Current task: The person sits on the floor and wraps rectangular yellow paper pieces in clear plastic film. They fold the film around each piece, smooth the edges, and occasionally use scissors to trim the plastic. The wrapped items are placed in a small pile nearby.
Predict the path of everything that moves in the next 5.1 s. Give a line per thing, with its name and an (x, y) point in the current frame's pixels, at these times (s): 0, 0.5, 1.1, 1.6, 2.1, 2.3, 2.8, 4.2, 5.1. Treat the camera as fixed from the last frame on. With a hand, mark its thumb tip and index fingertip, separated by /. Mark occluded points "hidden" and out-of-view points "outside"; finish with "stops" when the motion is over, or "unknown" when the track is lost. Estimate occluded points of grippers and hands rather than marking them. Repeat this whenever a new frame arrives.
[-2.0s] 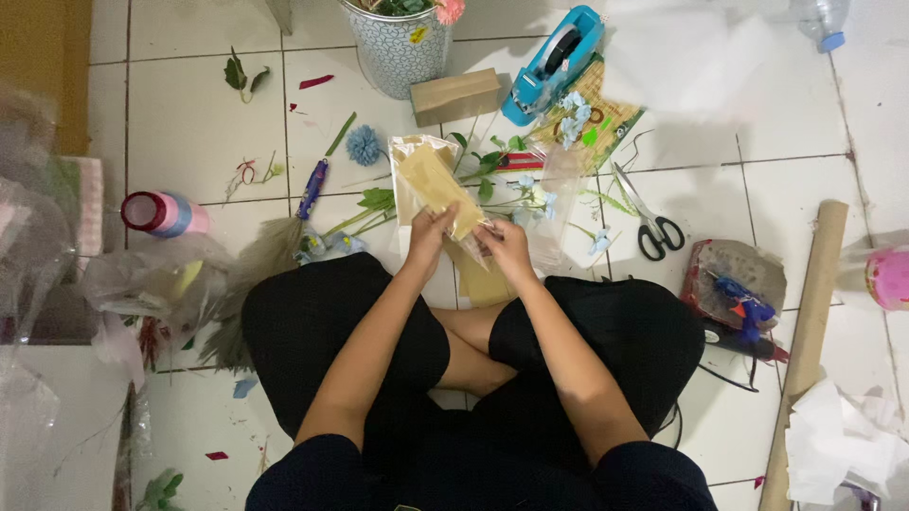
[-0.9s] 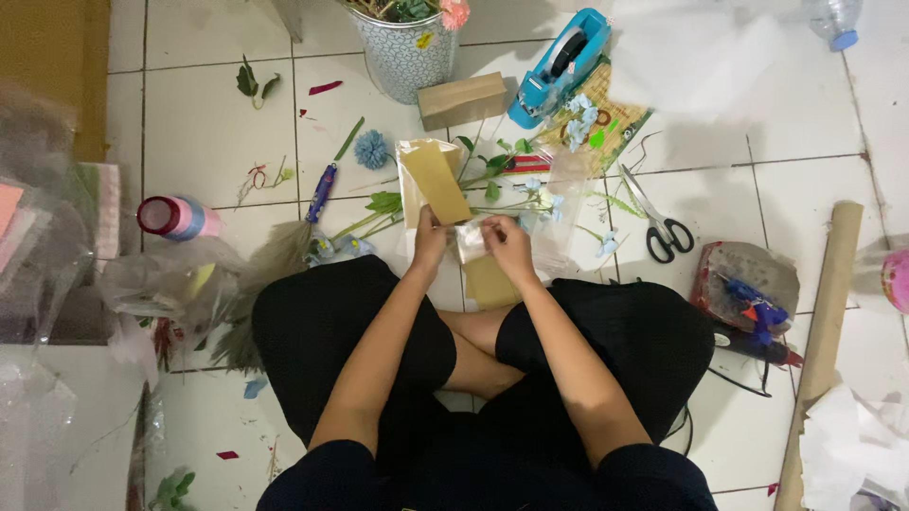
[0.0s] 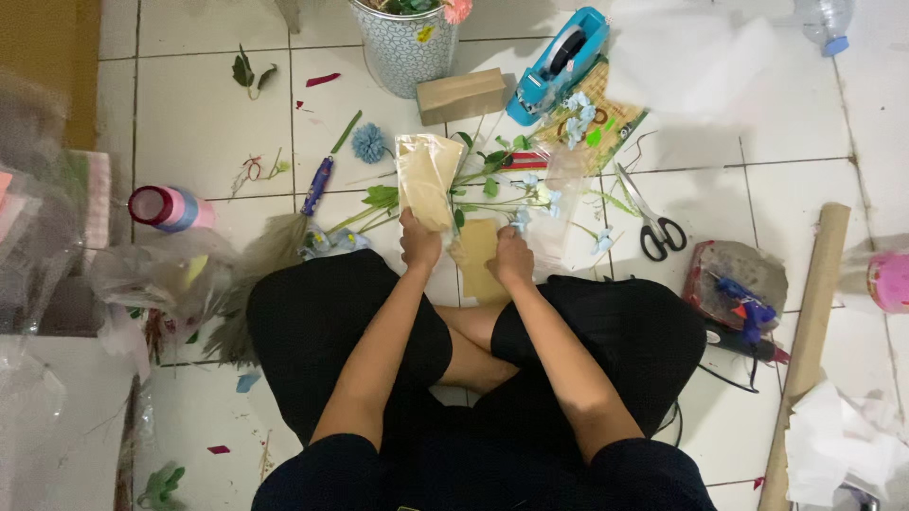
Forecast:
stack of yellow paper pieces: (479, 260) (488, 235) (508, 216) (508, 217) (504, 244) (490, 267) stops
clear plastic sleeve: hidden hidden hidden hidden hidden (563, 207) (573, 194) (491, 231) (447, 217)
left hand: (443, 227)/(410, 212) (447, 226)/(428, 196) (474, 222)/(474, 224) (476, 227)/(472, 221) (467, 253)/(460, 244) (462, 248)/(455, 243) (453, 237)/(449, 236) (486, 237)/(494, 212) (442, 203)/(441, 192)
right hand: (487, 264)/(505, 236) (503, 232)/(511, 223) (507, 216)/(512, 210) (509, 215)/(513, 222) (502, 244)/(505, 237) (540, 235)/(554, 231) (557, 229)/(582, 219) (511, 232)/(508, 230) (502, 257)/(510, 246)

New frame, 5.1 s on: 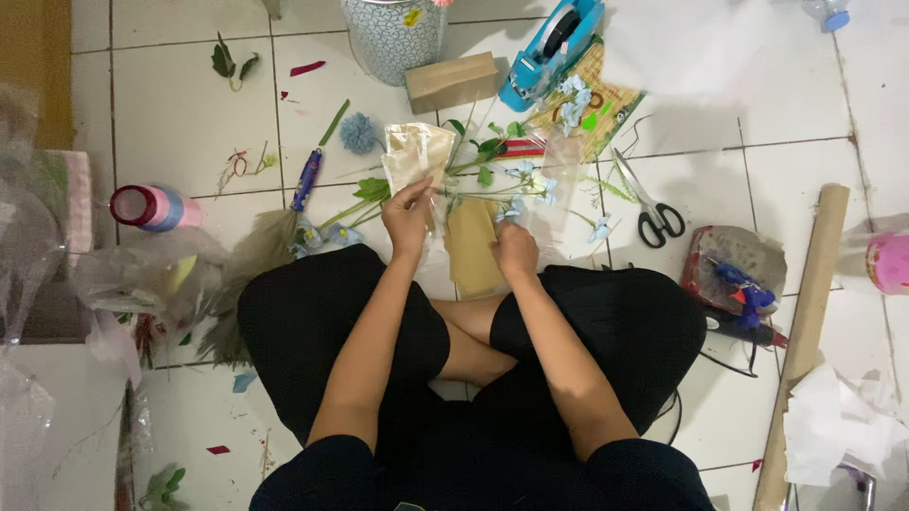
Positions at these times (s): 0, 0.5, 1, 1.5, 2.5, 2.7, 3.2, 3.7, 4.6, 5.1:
clear plastic sleeve: (435, 206) (431, 201) (435, 200) (438, 198) (425, 181) (425, 182) (428, 181) (429, 181) (439, 184) (442, 185)
rectangular yellow paper piece: (476, 238) (479, 237) (479, 230) (475, 230) (459, 216) (457, 212) (454, 201) (447, 194) stops
left hand: (429, 191)/(428, 180) (423, 187)/(418, 174) (427, 189)/(423, 177) (435, 192)/(432, 178) (424, 188)/(418, 172) (430, 190)/(424, 172) (431, 192)/(425, 173) (445, 200)/(441, 182) (460, 210)/(456, 192) (456, 206)/(458, 189)
right hand: (492, 245)/(500, 234) (491, 222)/(496, 215) (492, 216)/(498, 214) (486, 216)/(490, 215) (480, 226)/(481, 224) (481, 223)/(481, 224) stops

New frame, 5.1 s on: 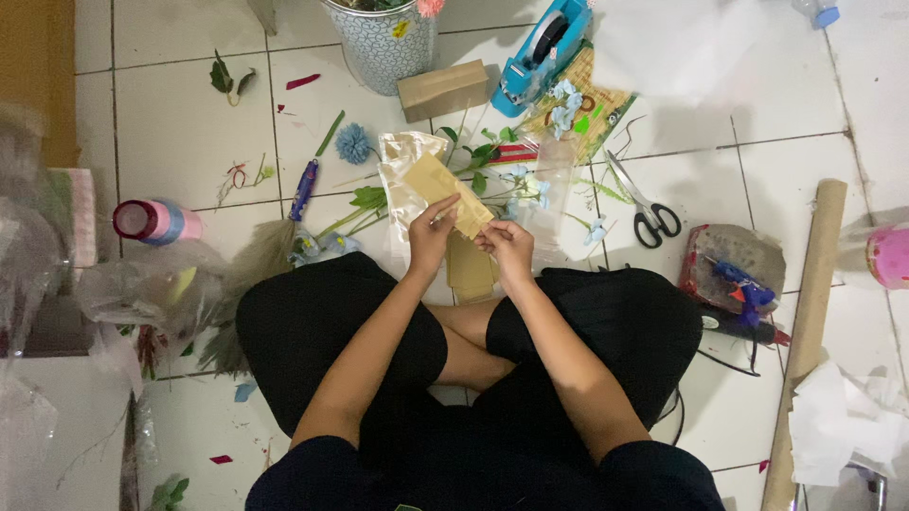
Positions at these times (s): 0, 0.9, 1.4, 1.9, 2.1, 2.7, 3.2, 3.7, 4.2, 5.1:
left hand: (455, 212)/(456, 195) (464, 216)/(464, 195) (470, 221)/(470, 198) (471, 225)/(472, 201) (464, 221)/(463, 197) (459, 211)/(458, 187) (447, 207)/(447, 187) (449, 208)/(447, 186) (455, 212)/(456, 189) (436, 200)/(439, 191)
right hand: (486, 226)/(485, 226) (489, 223)/(488, 223) (490, 222)/(489, 222) (488, 222)/(486, 220) (491, 221)/(485, 219) (492, 220)/(503, 209) stops

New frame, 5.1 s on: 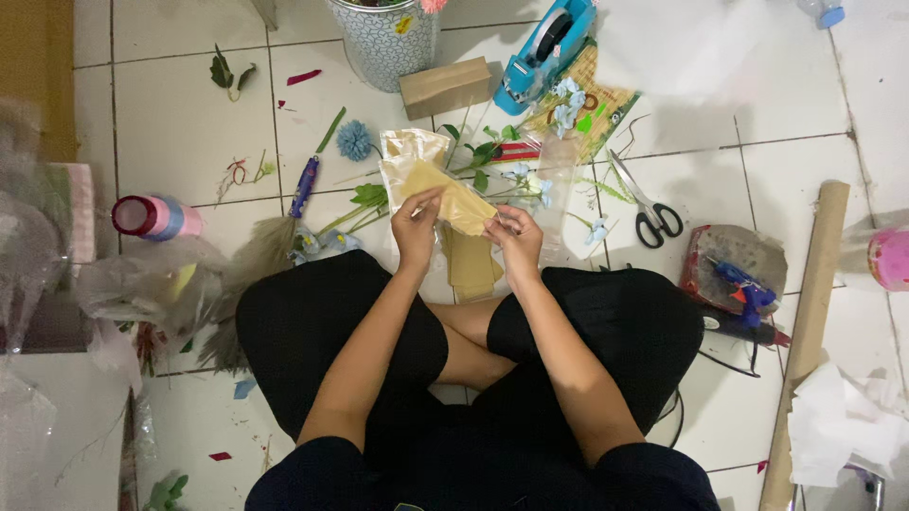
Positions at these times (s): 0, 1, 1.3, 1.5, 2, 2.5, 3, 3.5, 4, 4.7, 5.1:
left hand: (438, 199)/(440, 189) (444, 200)/(446, 187) (446, 201)/(446, 188) (447, 203)/(451, 194) (432, 204)/(413, 198) (447, 203)/(448, 190) (448, 204)/(450, 192) (459, 214)/(464, 203) (462, 214)/(465, 204) (457, 203)/(436, 180) (455, 207)/(454, 210)
right hand: (489, 222)/(497, 208) (487, 224)/(495, 210) (485, 224)/(491, 210) (482, 225)/(494, 209) (497, 219)/(507, 207) (480, 230)/(496, 210) (480, 230)/(492, 210) (481, 230)/(492, 210) (481, 231)/(493, 211) (473, 236)/(481, 234) (465, 239)/(471, 242)

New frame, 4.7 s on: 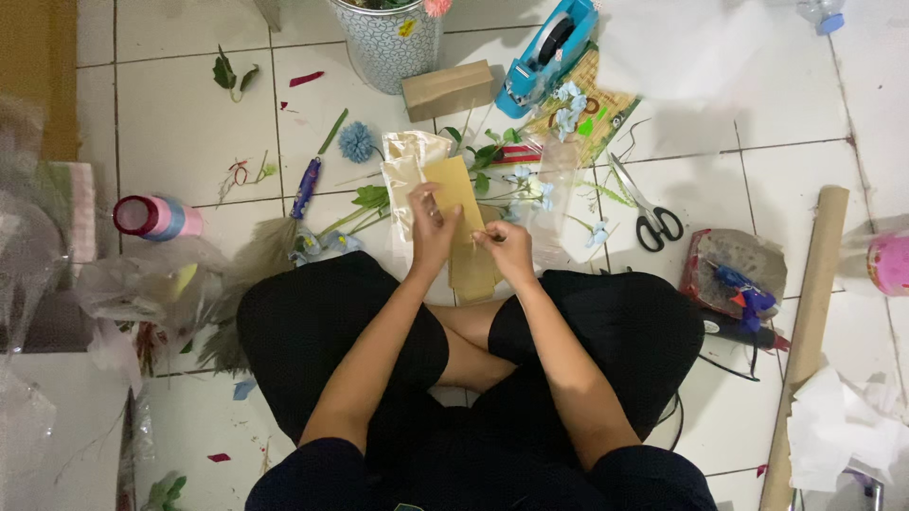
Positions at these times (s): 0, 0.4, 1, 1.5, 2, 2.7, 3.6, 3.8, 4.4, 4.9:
clear plastic sleeve: (454, 202) (448, 205) (446, 205) (444, 205) (444, 206) (446, 206) (450, 208) (451, 207) (469, 191) (487, 201)
rectangular yellow paper piece: (453, 197) (445, 199) (444, 200) (441, 200) (441, 200) (443, 200) (449, 202) (450, 201) (469, 184) (490, 195)
left hand: (459, 204)/(438, 180) (456, 208)/(456, 211) (456, 208)/(456, 210) (452, 208)/(449, 207) (454, 204)/(455, 203) (446, 199)/(450, 199) (463, 215)/(460, 215) (465, 216)/(461, 217) (467, 220)/(458, 231) (471, 231)/(464, 233)
right hand: (474, 236)/(482, 235) (466, 240)/(472, 243) (466, 243)/(467, 247) (464, 246)/(466, 238) (462, 247)/(470, 253) (467, 245)/(469, 242) (466, 241)/(466, 246) (466, 241)/(467, 245) (481, 230)/(479, 232) (486, 220)/(485, 225)

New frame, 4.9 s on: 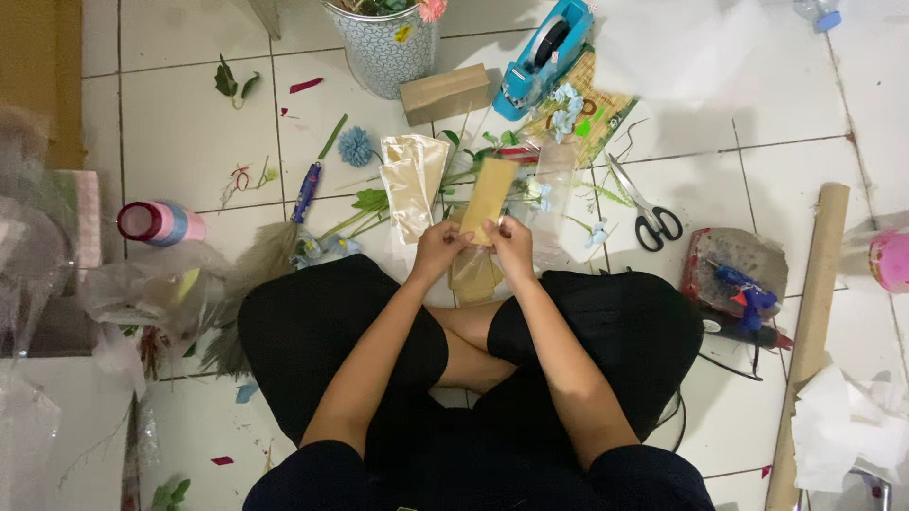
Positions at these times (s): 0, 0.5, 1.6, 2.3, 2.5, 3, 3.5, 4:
clear plastic sleeve: (486, 204) (471, 195) (466, 191) (466, 188) (474, 180) (450, 164) (411, 176) (398, 188)
rectangular yellow paper piece: (489, 199) (471, 188) (464, 184) (466, 181) (474, 176) (448, 156) (410, 171) (397, 184)
left hand: (471, 235)/(464, 237) (469, 233)/(465, 239) (460, 230)/(458, 234) (462, 228)/(456, 222) (456, 229)/(443, 205) (440, 229)/(448, 193) (408, 227)/(407, 199) (432, 228)/(407, 206)
right hand: (485, 223)/(484, 228) (481, 232)/(480, 232) (478, 232)/(475, 237) (476, 227)/(475, 231) (478, 225)/(483, 224) (477, 230)/(474, 209) (468, 247)/(464, 220) (469, 263)/(488, 236)

